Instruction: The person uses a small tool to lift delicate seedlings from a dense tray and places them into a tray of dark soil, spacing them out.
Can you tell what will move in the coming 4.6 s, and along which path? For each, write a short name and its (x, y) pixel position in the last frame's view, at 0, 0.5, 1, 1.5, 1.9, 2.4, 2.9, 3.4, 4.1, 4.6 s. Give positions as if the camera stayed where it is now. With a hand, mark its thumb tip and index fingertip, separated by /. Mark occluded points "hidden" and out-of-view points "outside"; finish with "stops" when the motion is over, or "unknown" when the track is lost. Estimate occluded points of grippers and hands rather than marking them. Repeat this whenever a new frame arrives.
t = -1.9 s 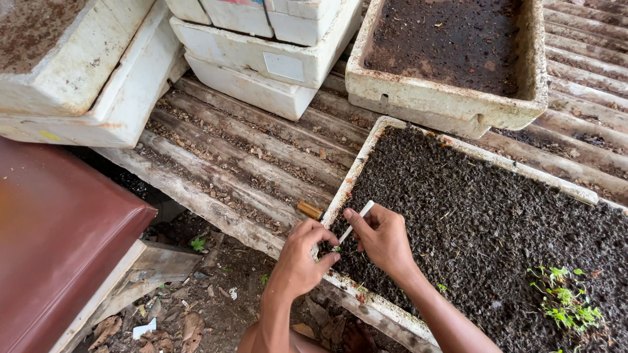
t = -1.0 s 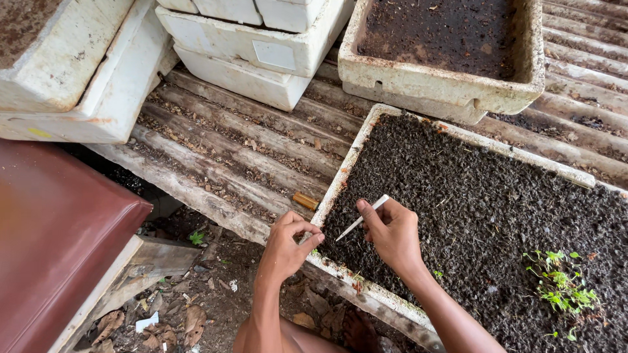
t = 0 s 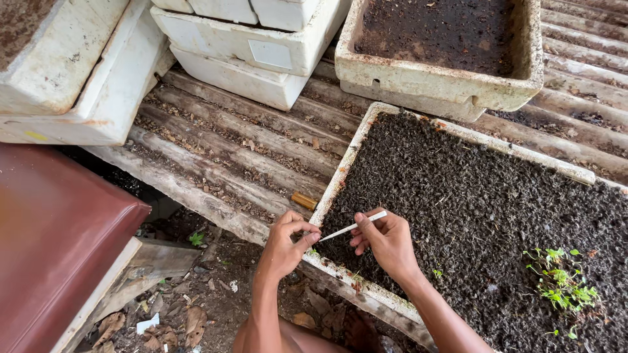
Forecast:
white pointed stick: (353, 227) (351, 225) (338, 221) (352, 219) (491, 233) (453, 271) (440, 272) (444, 269) (371, 221) (359, 216)
left hand: (317, 235)/(317, 236) (313, 231)/(315, 231) (311, 230)/(312, 228) (313, 227)/(316, 225) (394, 275)/(391, 266) (394, 279)/(393, 273) (395, 279)/(392, 270) (394, 273)/(390, 268) (316, 236)/(319, 235) (317, 232)/(319, 232)
right hand: (359, 214)/(354, 224) (356, 217)/(353, 226) (330, 222)/(335, 233) (348, 214)/(352, 225) (505, 222)/(494, 233) (462, 268)/(455, 273) (448, 268)/(442, 273) (453, 261)/(445, 269) (378, 211)/(372, 220) (366, 203)/(362, 214)

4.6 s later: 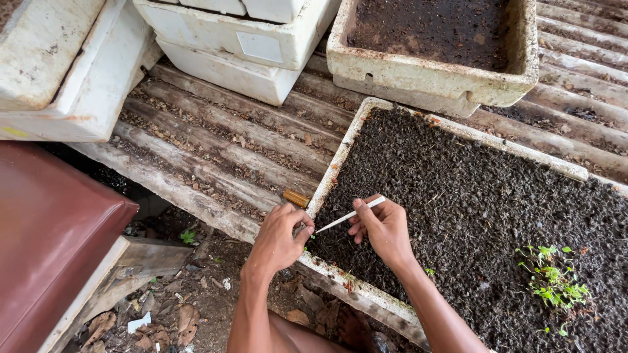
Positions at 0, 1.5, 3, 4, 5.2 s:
white pointed stick: (350, 215) (346, 225) (341, 229) (351, 227) (351, 229)
left hand: (308, 231)/(310, 231) (300, 223)/(307, 222) (297, 223)/(305, 221) (293, 222)/(299, 220) (297, 221)/(296, 218)
right hand: (358, 201)/(354, 212) (347, 215)/(344, 227) (343, 222)/(341, 230) (361, 218)/(354, 228) (357, 223)/(353, 230)

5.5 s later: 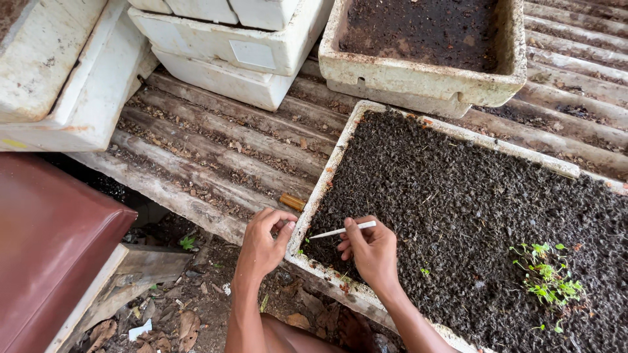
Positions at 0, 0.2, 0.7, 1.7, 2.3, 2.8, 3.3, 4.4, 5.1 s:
white pointed stick: (342, 230) (349, 230) (367, 233) (511, 289) (481, 297) (479, 296) (482, 294) (312, 238) (344, 225)
left hand: (295, 225)/(293, 221) (296, 226)/(295, 221) (308, 242)/(302, 234) (346, 230)/(346, 238) (421, 272)/(417, 267) (419, 277)/(414, 273) (415, 285)/(409, 279) (299, 256)/(294, 257) (305, 251)/(303, 252)
right hand: (348, 224)/(344, 230) (356, 223)/(351, 231) (377, 226)/(370, 233) (540, 289)/(528, 294) (492, 296)/(483, 296) (489, 294)/(482, 295) (495, 292)/(484, 294) (302, 246)/(319, 252) (346, 211)/(347, 226)

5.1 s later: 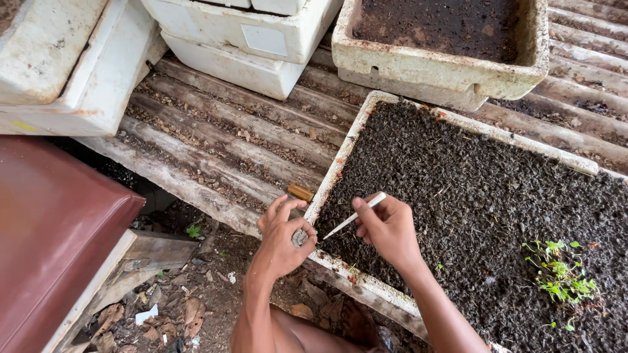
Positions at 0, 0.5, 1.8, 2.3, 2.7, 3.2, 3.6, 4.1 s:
white pointed stick: (354, 216) (348, 217) (521, 269) (492, 281) (493, 284) (484, 271) (351, 232) (322, 226)
left hand: (313, 241)/(312, 243) (316, 242)/(314, 242) (432, 269)/(434, 265) (431, 266)/(433, 267) (432, 267)/(433, 266) (375, 243)/(374, 242) (308, 230)/(307, 230) (304, 232)/(309, 233)
right hand: (357, 202)/(357, 217) (350, 201)/(351, 212) (539, 266)/(528, 271) (503, 278)/(495, 279) (502, 279)/(496, 282) (496, 263)/(487, 270) (342, 231)/(344, 232) (316, 232)/(316, 231)

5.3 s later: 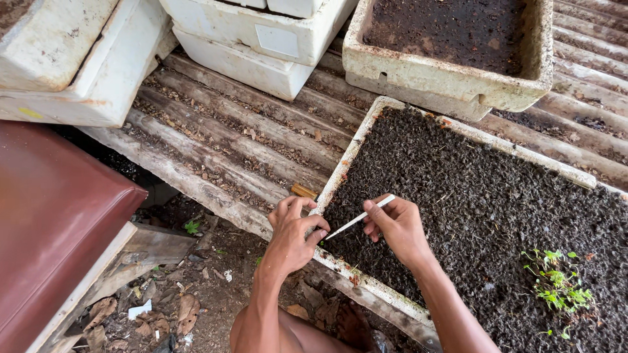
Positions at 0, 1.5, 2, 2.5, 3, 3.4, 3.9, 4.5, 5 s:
white pointed stick: (360, 217) (376, 228) outside outside outside outside outside outside outside
left hand: (322, 233)/(327, 233) (310, 223)/(317, 221) (436, 273)/(426, 267) (447, 272)/(436, 265) (481, 317)/(464, 320) (491, 324)/(493, 326) (439, 273)/(433, 270) (548, 349)/(548, 336) (547, 324)/(534, 327)
right hand: (369, 202)/(365, 211) (389, 218)/(382, 225) outside outside outside outside outside outside outside

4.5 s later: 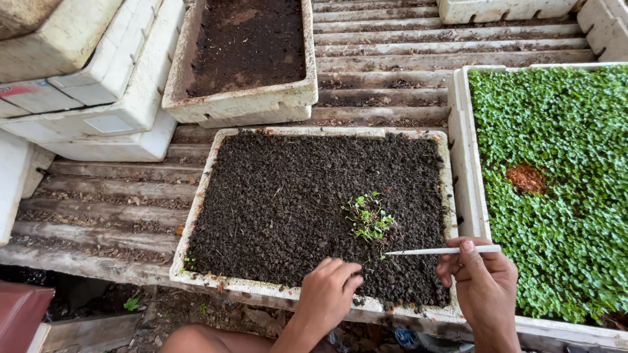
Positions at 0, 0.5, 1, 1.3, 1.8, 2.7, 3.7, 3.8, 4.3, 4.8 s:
white pointed stick: (443, 251) (454, 252) (400, 252) (459, 242) (458, 249) (298, 241) (181, 241) (181, 239) (204, 230) (212, 229)
left hand: (359, 277)/(361, 267) (368, 258)/(362, 265) (285, 262)/(282, 267) (325, 259)/(340, 264) (368, 249)/(362, 258) (183, 251)/(188, 252) (180, 253)/(185, 256) (182, 253)/(186, 254) (184, 253)/(193, 255) (181, 255)/(194, 253)
right hand: (465, 245)/(447, 244) (478, 246)/(462, 246) (418, 244)/(404, 245) (482, 237)/(465, 237) (483, 245)/(466, 245) (305, 231)/(301, 234) (172, 246)/(176, 248) (172, 246)/(177, 247) (205, 218)/(209, 227) (209, 218)/(215, 225)

